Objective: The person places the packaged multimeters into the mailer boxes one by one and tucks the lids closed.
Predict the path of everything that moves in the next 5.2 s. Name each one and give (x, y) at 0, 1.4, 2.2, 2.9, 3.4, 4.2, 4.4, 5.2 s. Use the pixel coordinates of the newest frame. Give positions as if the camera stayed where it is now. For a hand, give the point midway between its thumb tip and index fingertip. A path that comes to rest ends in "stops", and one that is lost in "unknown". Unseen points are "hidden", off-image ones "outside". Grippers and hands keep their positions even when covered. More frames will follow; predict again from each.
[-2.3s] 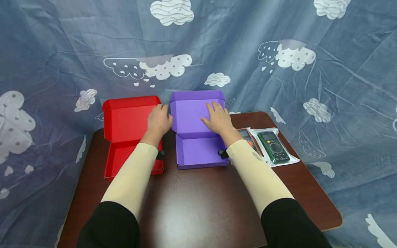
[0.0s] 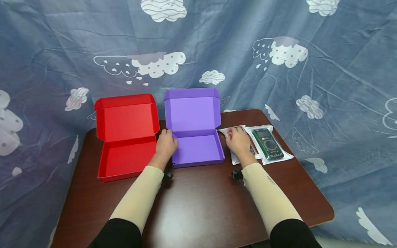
right hand: (239, 133) (250, 142) stops

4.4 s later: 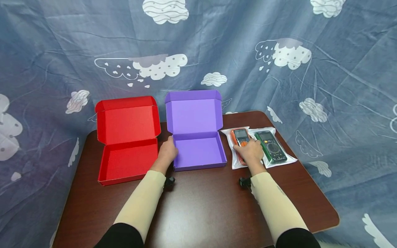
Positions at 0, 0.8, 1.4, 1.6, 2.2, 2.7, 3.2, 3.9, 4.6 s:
bagged orange multimeter: (243, 145) (244, 144) (245, 145) (245, 145) (243, 147) (239, 145) (234, 144) (226, 145) (220, 146)
right hand: (251, 146) (252, 145) (254, 145) (254, 145) (253, 144) (249, 143) (244, 142) (236, 144) (229, 145)

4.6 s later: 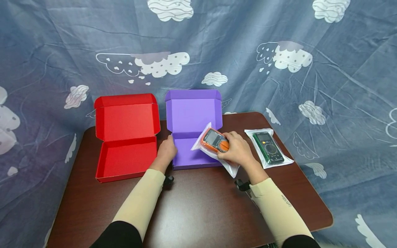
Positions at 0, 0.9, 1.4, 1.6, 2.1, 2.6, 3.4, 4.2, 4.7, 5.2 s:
bagged orange multimeter: (220, 146) (214, 145) (211, 145) (209, 145) (207, 145) (205, 145) (201, 145) (197, 145) stops
right hand: (229, 145) (223, 144) (219, 145) (218, 145) (215, 145) (212, 145) (208, 145) (203, 146) (201, 147) (200, 148)

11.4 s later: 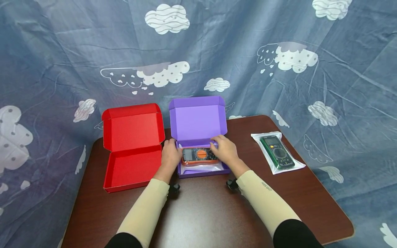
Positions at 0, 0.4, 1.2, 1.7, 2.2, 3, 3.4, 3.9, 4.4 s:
purple mailer box: (200, 139) (200, 139) (200, 139) (199, 139) (200, 139) (201, 142) (201, 143) (202, 146) (202, 149)
left hand: (184, 145) (183, 142) (185, 135) (187, 135) (187, 134) (181, 135) (182, 136) (182, 139) (182, 141)
right hand: (219, 142) (226, 137) (231, 132) (227, 134) (228, 134) (232, 137) (233, 138) (234, 139) (235, 141)

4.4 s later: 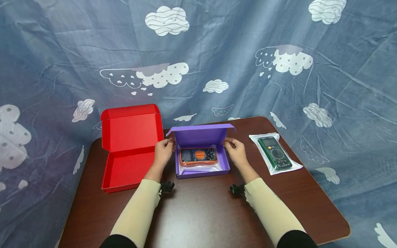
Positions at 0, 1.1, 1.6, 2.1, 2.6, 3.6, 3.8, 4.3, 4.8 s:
purple mailer box: (201, 149) (201, 156) (201, 157) (201, 157) (201, 158) (201, 160) stops
left hand: (180, 142) (182, 151) (183, 151) (183, 154) (183, 155) (183, 157) (183, 157) (183, 158) (185, 166)
right hand: (234, 142) (236, 148) (236, 151) (238, 153) (233, 154) (233, 155) (234, 156) (233, 157) (235, 165)

